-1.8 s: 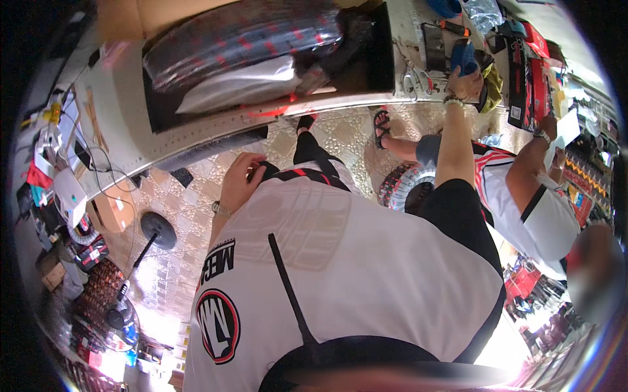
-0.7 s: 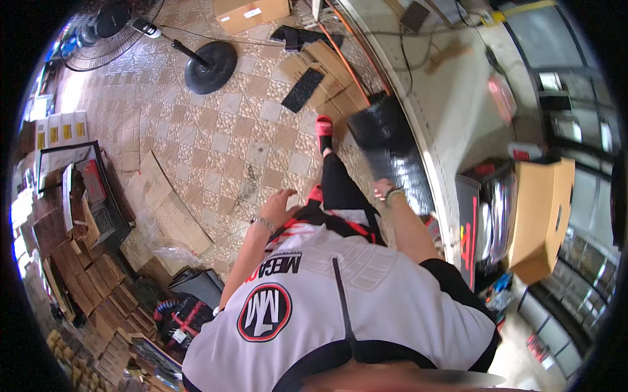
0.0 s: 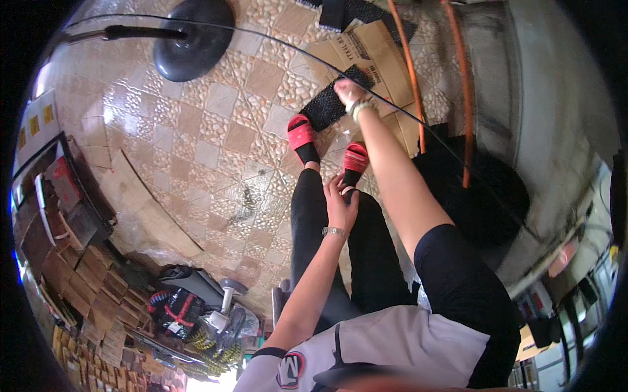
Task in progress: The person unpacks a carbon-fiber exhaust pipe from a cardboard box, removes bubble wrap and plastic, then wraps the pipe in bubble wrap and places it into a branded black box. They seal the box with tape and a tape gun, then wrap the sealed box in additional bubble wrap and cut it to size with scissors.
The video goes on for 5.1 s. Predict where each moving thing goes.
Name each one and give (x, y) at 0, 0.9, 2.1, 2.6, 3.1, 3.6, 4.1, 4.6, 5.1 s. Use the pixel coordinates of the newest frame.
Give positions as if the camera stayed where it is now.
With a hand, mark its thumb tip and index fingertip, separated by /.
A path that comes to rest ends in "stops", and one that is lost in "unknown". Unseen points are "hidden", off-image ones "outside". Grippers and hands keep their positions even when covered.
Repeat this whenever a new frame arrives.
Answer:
long black bubble wrap strip: (358, 13) (330, 72) outside (389, 383) (400, 380) (429, 385) (466, 387) (466, 390) (469, 375)
white foam-wrapped pipe part: (467, 359) (467, 359) (467, 359) (467, 359) (467, 359) (458, 339) (460, 374) (461, 373) (460, 358)
left hand: (354, 194)/(339, 177) (323, 192)/(308, 164) outside outside outside (458, 332)/(465, 332) (453, 368)/(467, 366) (457, 369)/(460, 364) (463, 353)/(458, 351)
right hand: (333, 85)/(335, 86) (314, 157)/(320, 149) outside/(382, 389) (393, 377)/(393, 373) (388, 372)/(386, 372) (420, 376)/(421, 375) (456, 385)/(470, 384) (456, 385)/(467, 382) (457, 378)/(467, 373)

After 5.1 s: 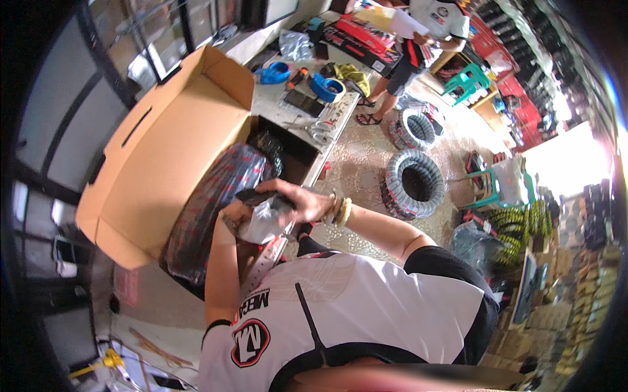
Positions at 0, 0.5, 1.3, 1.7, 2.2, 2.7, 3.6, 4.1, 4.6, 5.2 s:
long black bubble wrap strip: (257, 197) (268, 183) (297, 229) (292, 197) (354, 150) (361, 241) hidden hidden hidden hidden
white foam-wrapped pipe part: (265, 220) (263, 207) (290, 192) (267, 249) (240, 229) (215, 222) (240, 208) (202, 261) (203, 246) (243, 246)
left hand: (260, 215)/(270, 194) (266, 222)/(255, 178) (290, 200)/(283, 170) (283, 228)/(280, 201) (245, 215)/(233, 189) (209, 213)/(194, 191) (247, 206)/(209, 181) (198, 269)/(175, 259) (227, 274)/(205, 257) (247, 266)/(230, 240)
right hand: (280, 220)/(262, 190) (268, 212)/(268, 178) (305, 239)/(307, 228) (290, 129)/(280, 132) (381, 121)/(367, 118) (396, 232)/(397, 233) (367, 290)/(368, 288) (236, 296)/(220, 249) (236, 277)/(211, 252) (253, 236)/(241, 224)

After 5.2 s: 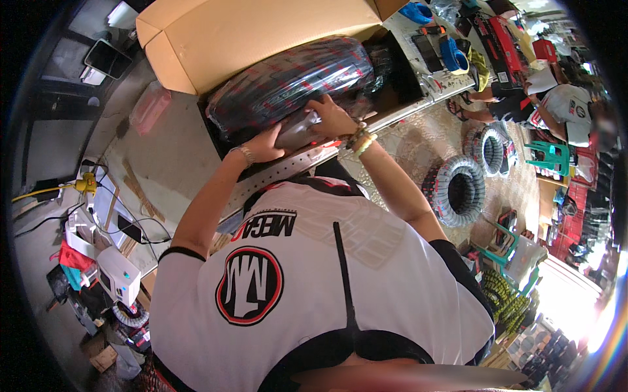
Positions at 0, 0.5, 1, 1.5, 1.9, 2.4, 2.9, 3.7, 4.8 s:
black cardboard box with brown lid: (285, 69) (285, 69) (285, 69) (285, 69) (285, 69) (285, 69) (285, 64) (308, 92) (308, 92)
left hand: (286, 152)/(286, 119) (270, 155)/(279, 132) (292, 144)/(288, 125) (309, 133)/(301, 118) (298, 121)/(290, 111) (246, 102)/(224, 94) (164, 79)/(167, 77) (242, 257)/(240, 254) (216, 237)/(214, 234)
right hand: (312, 129)/(307, 110) (313, 134)/(307, 120) (313, 123)/(310, 110) (311, 128)/(311, 113) (324, 117)/(321, 106) (329, 79)/(343, 46) outside/(373, 7) (354, 186)/(358, 183) (316, 166)/(320, 166)

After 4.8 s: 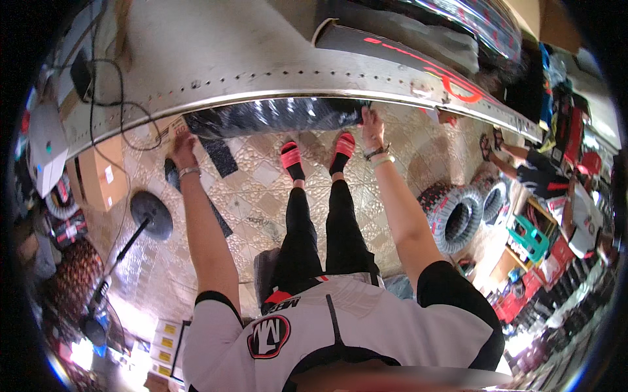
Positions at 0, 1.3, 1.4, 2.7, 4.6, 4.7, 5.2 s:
scissors with red and grey handles: (522, 107) (522, 107) (522, 107) (522, 107) outside outside outside
left hand: (186, 135)/(184, 131) (174, 131)/(178, 122) (168, 131)/(176, 122) unknown
right hand: (362, 110)/(363, 113) (394, 109)/(371, 106) (401, 104)/(382, 99) (558, 212)/(559, 176) outside outside outside

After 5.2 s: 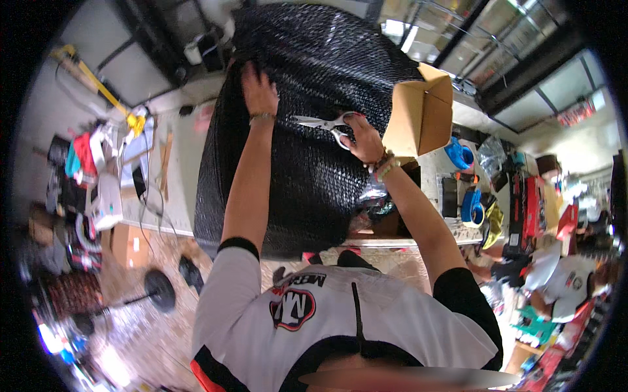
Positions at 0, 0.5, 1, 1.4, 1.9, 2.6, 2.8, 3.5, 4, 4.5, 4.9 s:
large black bubble wrap sheet: (299, 132) (300, 145) (308, 160) (316, 171) (311, 194) (307, 194) (304, 192) (319, 189) (317, 178) (299, 204) (318, 292)
scissors with red and grey handles: (330, 126) (330, 107) (376, 244) (370, 259) (369, 266) (350, 263) (327, 263) (229, 225) (422, 206) (429, 208) (429, 208)
left hand: (274, 85)/(260, 67) (291, 243)/(300, 245) (323, 250)/(330, 245) (324, 258)/(328, 248) (328, 261)/(330, 240) (340, 272)/(339, 245) (346, 271)/(345, 249) (337, 269)/(337, 251) (334, 253)/(314, 249) (259, 269)/(232, 263) (232, 303)/(234, 307)
right hand: (343, 137)/(346, 120) (330, 115)/(336, 103) (394, 245)/(391, 253) (369, 267)/(372, 261) (376, 277)/(377, 270) (355, 271)/(366, 267) (329, 263)/(347, 263) (230, 216)/(241, 207) (419, 209)/(425, 211) (388, 204)/(395, 194) (388, 293)/(381, 294)

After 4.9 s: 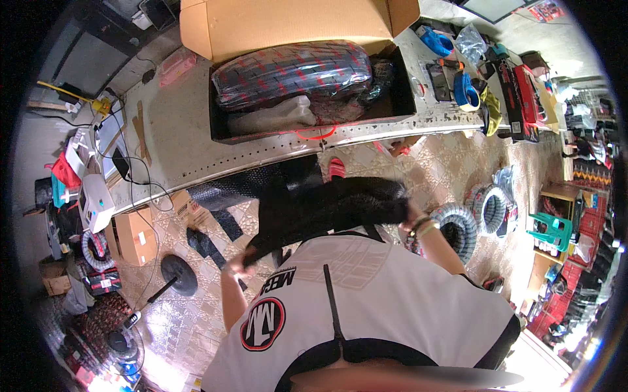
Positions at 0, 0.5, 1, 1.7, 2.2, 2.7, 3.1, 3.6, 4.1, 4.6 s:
large black bubble wrap sheet: (329, 208) (299, 78) (304, 97) (302, 99) (304, 102) (300, 100) (307, 105) (300, 94) stops
left hand: (243, 249)/(246, 252) (183, 73)/(190, 68) (257, 75)/(240, 66) (255, 75)/(233, 67) (260, 71)/(236, 80) (257, 74)/(227, 84) (263, 69)/(238, 86) (244, 150)/(246, 140) (249, 141)/(252, 136) (261, 136)/(268, 128)
right hand: (402, 193)/(395, 195) (425, 62)/(413, 52) (355, 58)/(365, 56) (354, 57)/(369, 58) (352, 52)/(369, 64) (355, 60)/(371, 65) (353, 56)/(372, 64) (354, 136)/(359, 120) (381, 121)/(377, 116) (368, 118)/(362, 116)

